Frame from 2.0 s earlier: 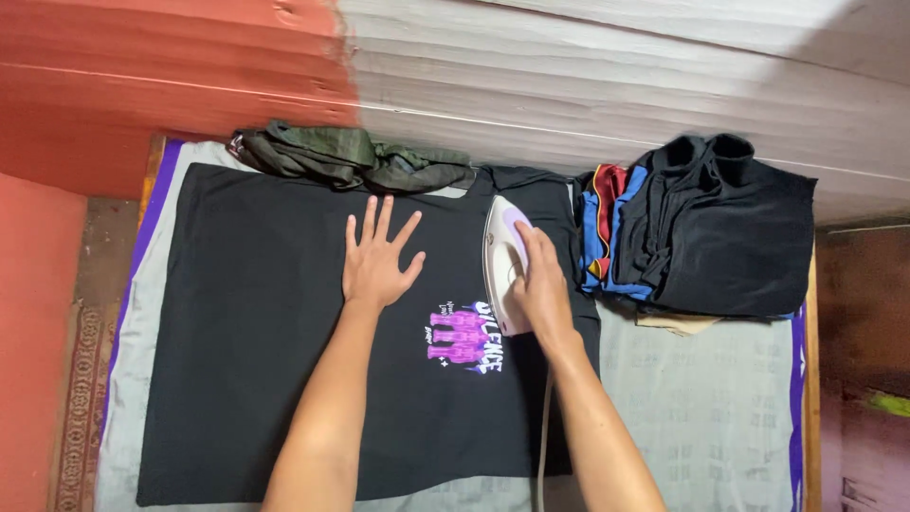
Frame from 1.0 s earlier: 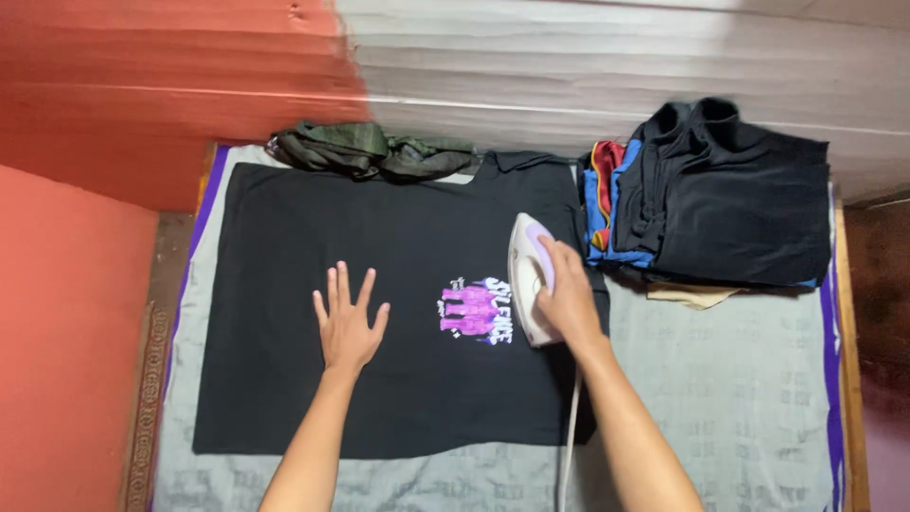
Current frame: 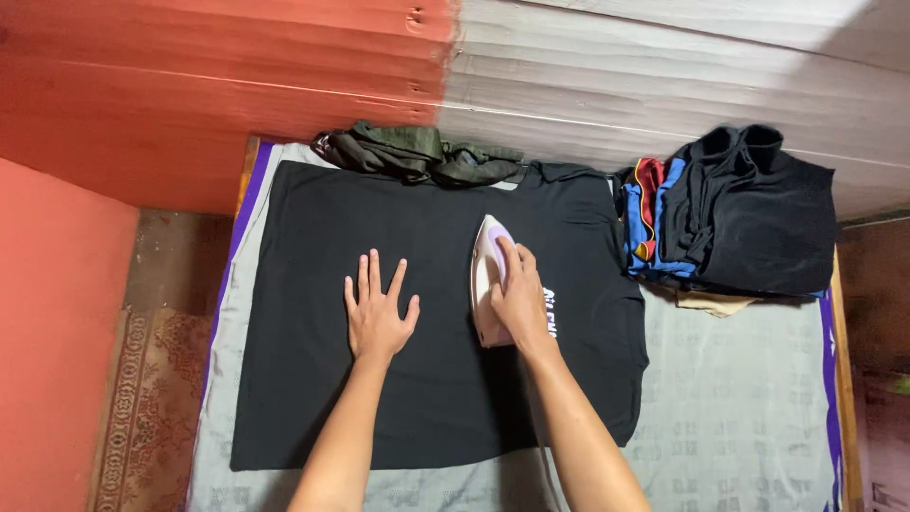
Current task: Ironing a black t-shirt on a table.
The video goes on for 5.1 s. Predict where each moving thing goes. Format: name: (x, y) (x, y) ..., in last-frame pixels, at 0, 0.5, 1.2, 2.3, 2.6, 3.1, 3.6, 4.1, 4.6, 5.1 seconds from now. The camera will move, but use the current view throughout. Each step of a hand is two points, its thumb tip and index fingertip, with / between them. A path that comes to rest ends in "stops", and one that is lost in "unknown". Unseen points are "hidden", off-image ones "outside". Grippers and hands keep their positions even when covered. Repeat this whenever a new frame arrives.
white and lilac clothes iron: (493, 282) (486, 283) (482, 285) (463, 266) (459, 260) (514, 249) (500, 250) (466, 248) (462, 319) (499, 408)
left hand: (414, 296)/(402, 258) (412, 298)/(401, 260) (409, 296)/(404, 261) (381, 277)/(372, 237) (380, 280)/(372, 240) (378, 277)/(368, 237) (380, 277)/(370, 237) (378, 274)/(368, 236) (398, 326)/(397, 291) (411, 355)/(407, 318)
right hand: (500, 285)/(502, 238) (489, 279)/(497, 236) (484, 279)/(489, 238) (473, 269)/(463, 224) (468, 257)/(459, 211) (520, 245)/(528, 203) (508, 255)/(510, 203) (465, 249)/(466, 203) (466, 319)/(461, 273) (509, 413)/(491, 371)

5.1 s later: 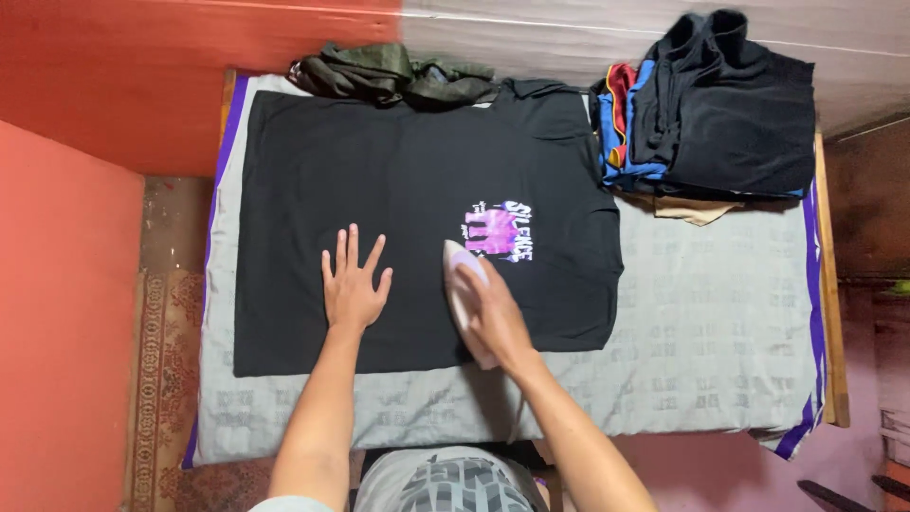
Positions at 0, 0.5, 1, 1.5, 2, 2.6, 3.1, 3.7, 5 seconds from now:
white and lilac clothes iron: (469, 304) (562, 303) (618, 293) (585, 303) (630, 297) (589, 267) (599, 246) (589, 249) (575, 199)
left hand: (388, 271)/(381, 234) (413, 277)/(403, 244) (448, 293)/(443, 257) (469, 286)/(462, 248) (468, 284)/(462, 246) (465, 270)/(451, 232) (460, 268)/(447, 230) (461, 270)/(446, 230) (461, 251)/(448, 216)
right hand: (481, 311)/(458, 268) (579, 302)/(570, 260) (634, 293)/(635, 242) (604, 307)/(589, 257) (644, 301)/(645, 251) (610, 268)/(600, 223) (610, 248)/(626, 200) (601, 250)/(602, 202) (589, 198)/(595, 150)

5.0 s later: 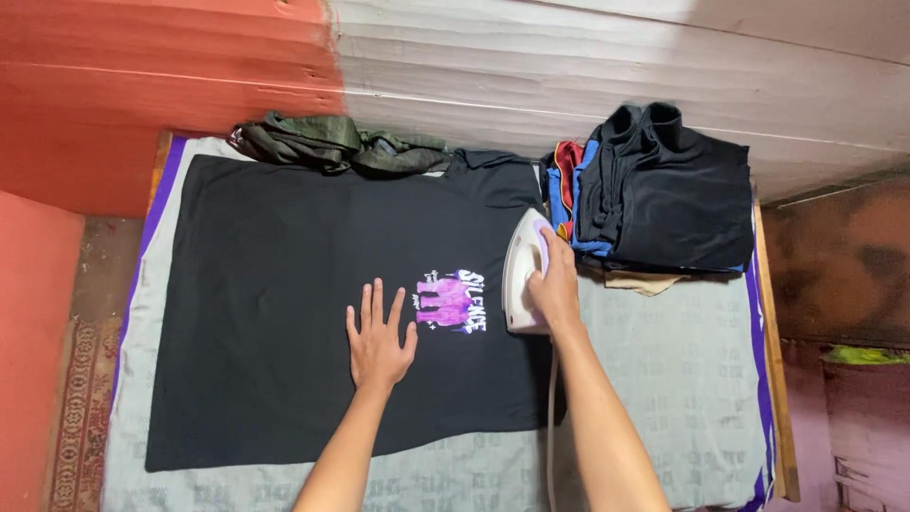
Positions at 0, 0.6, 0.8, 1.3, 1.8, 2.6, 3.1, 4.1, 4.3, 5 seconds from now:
white and lilac clothes iron: (528, 273) (529, 282) (526, 280) (530, 284) (532, 285) (529, 284) (529, 287) (530, 298) (534, 287) (522, 232)
left hand: (412, 324)/(400, 287) (411, 323)/(399, 286) (411, 323)/(399, 286) (412, 323)/(401, 287) (412, 323)/(401, 286) (411, 323)/(399, 287) (412, 321)/(400, 286) (412, 324)/(400, 288) (412, 325)/(402, 290) (389, 285)/(377, 250)
right hand: (541, 273)/(547, 227) (541, 284)/(546, 239) (541, 281)/(544, 236) (544, 286)/(544, 240) (546, 287)/(548, 241) (542, 287)/(540, 240) (543, 291)/(541, 244) (545, 303)/(541, 255) (549, 287)/(550, 242) (541, 228)/(537, 186)

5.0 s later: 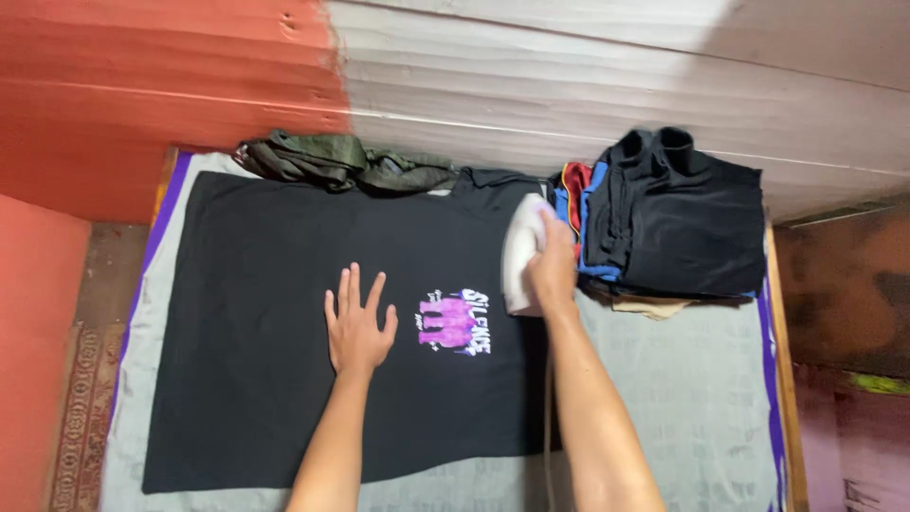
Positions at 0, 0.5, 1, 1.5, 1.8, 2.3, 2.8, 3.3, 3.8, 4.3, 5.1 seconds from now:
white and lilac clothes iron: (526, 256) (524, 250) (525, 246) (525, 250) (524, 261) (520, 287) (523, 312) (523, 337) (468, 367) (405, 364) (424, 268)
left hand: (389, 308)/(378, 271) (393, 306)/(382, 272) (392, 304)/(381, 269) (392, 303)/(381, 269) (393, 303)/(382, 269) (392, 303)/(382, 269) (392, 305)/(381, 269) (395, 379)/(380, 337) (356, 368)/(336, 326) (340, 338)/(328, 298) (340, 285)/(333, 247)
right hand: (546, 252)/(543, 210) (540, 251)/(541, 204) (541, 245)/(543, 200) (538, 250)/(539, 206) (538, 262)/(535, 218) (536, 288)/(530, 246) (535, 317)/(529, 272) (536, 337)/(527, 292) (483, 366)/(474, 320) (415, 366)/(401, 319) (430, 274)/(425, 220)

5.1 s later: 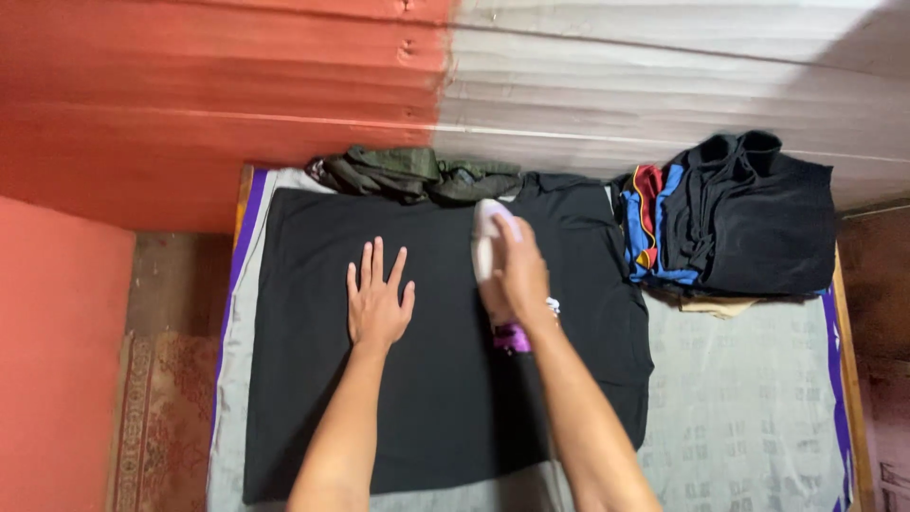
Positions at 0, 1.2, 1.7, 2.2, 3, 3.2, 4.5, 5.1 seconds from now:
white and lilac clothes iron: (495, 263) (584, 242) (591, 241) (594, 241) (599, 257) (600, 239) (593, 251) (588, 257)
right hand: (499, 269)/(496, 216) (603, 238)/(612, 194) (607, 242)/(622, 194) (613, 239)/(622, 191) (612, 260)/(616, 213) (613, 240)/(621, 192) (607, 251)/(611, 204) (602, 251)/(603, 206)

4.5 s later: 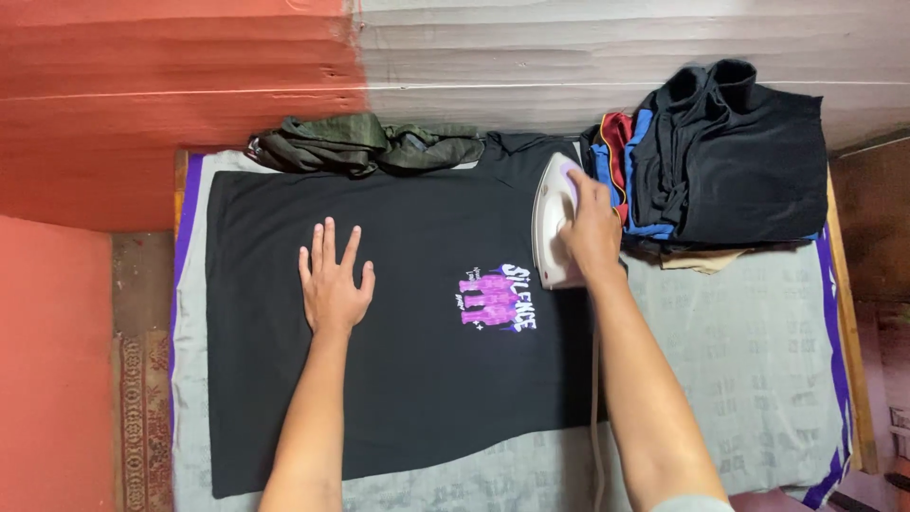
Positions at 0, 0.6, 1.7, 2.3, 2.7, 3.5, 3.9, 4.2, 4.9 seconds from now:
white and lilac clothes iron: (557, 223) (552, 230) (388, 286) (348, 270) (320, 230) (299, 253) (325, 260) (255, 218) (250, 232)
left hand: (366, 264)/(355, 226) (363, 263)/(352, 227) (398, 304)/(392, 253) (340, 284)/(344, 225) (305, 249)/(311, 190) (282, 262)/(283, 208) (315, 263)/(324, 216) (243, 222)/(242, 165) (243, 229)/(237, 179)
right hand: (572, 222)/(573, 171) (568, 223)/(566, 174) (453, 295)/(455, 262) (456, 289)/(454, 253) (451, 289)/(454, 251) (449, 278)/(450, 241) (418, 283)/(409, 246) stops

